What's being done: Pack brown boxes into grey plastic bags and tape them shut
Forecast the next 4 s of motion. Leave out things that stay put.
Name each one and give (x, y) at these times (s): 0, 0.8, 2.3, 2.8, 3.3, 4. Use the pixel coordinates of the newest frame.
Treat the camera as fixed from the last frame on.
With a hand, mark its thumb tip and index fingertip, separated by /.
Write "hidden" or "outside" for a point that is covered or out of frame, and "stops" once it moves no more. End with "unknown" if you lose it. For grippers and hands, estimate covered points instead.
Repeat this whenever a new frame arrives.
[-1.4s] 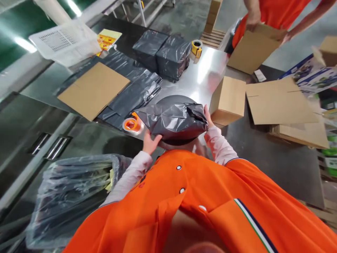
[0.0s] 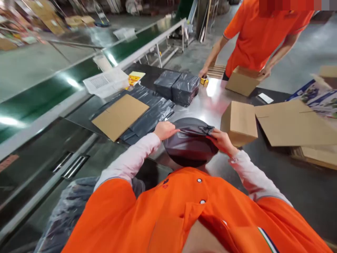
box wrapped in grey plastic bag: (190, 141) (191, 138) (189, 140) (188, 141) (189, 140) (197, 145)
orange tape dispenser: (149, 143) (149, 143) (149, 143) (151, 142) (151, 113) (202, 128)
left hand: (180, 131)/(170, 134) (180, 134)/(170, 138) (167, 139)/(163, 143) (154, 150)/(152, 142) (150, 120)/(147, 105) (194, 139)/(201, 119)
right hand: (206, 137)/(206, 140) (211, 135)/(208, 135) (203, 132)/(205, 131) (188, 138)/(195, 128) (190, 141)/(193, 130) (222, 115)/(215, 122)

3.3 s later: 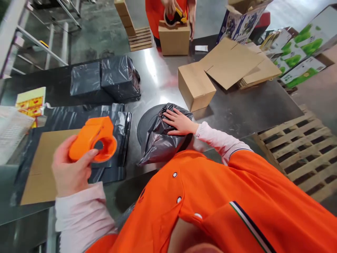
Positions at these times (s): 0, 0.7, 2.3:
box wrapped in grey plastic bag: (166, 135) (177, 140) (177, 140)
orange tape dispenser: (96, 141) (169, 118) (166, 110)
left hand: (102, 149)/(79, 135) (170, 136)/(161, 112) (168, 117)/(163, 99)
right hand: (167, 134)/(162, 121) (179, 92)/(177, 103) (184, 84)/(187, 91)

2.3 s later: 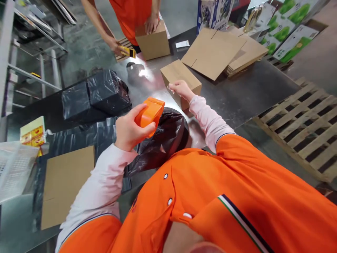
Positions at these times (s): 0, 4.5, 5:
box wrapped in grey plastic bag: (162, 139) (147, 140) (143, 129)
orange tape dispenser: (150, 116) hidden (126, 145)
right hand: (166, 86)/(170, 92) (144, 116)/(145, 116) unknown

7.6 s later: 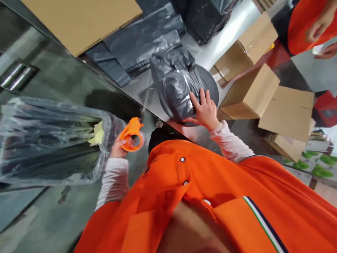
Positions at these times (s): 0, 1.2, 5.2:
box wrapped in grey plastic bag: (176, 83) (186, 68) (235, 38)
orange tape dispenser: (132, 136) (168, 125) (134, 81)
brown cardboard box: (251, 93) (251, 93) (203, 90)
left hand: (136, 145)/(138, 132) (174, 121)/(167, 113) (157, 93)/(148, 83)
right hand: (183, 115)/(191, 94) (212, 87)/(205, 84) (202, 84)/(208, 72)

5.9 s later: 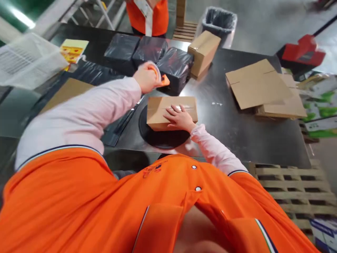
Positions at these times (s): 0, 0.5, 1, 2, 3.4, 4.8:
orange tape dispenser: (156, 76) (228, 91) (220, 89) (100, 113) (122, 129) (122, 129)
brown cardboard box: (171, 112) (172, 115) (173, 113) (169, 120) (163, 107) (159, 118)
round black turntable: (164, 126) (169, 127) (168, 126) (168, 125) (156, 122) (156, 122)
left hand: (158, 71)/(156, 73) (222, 101)/(223, 105) (215, 94)/(213, 96) (119, 124)/(109, 113) (148, 94)/(162, 100) (12, 12)/(42, 22)
right hand: (168, 127)/(162, 116) (169, 122)/(162, 117) (171, 123)/(166, 116) (166, 138)/(159, 126) (178, 115)/(180, 110) (100, 72)/(98, 61)

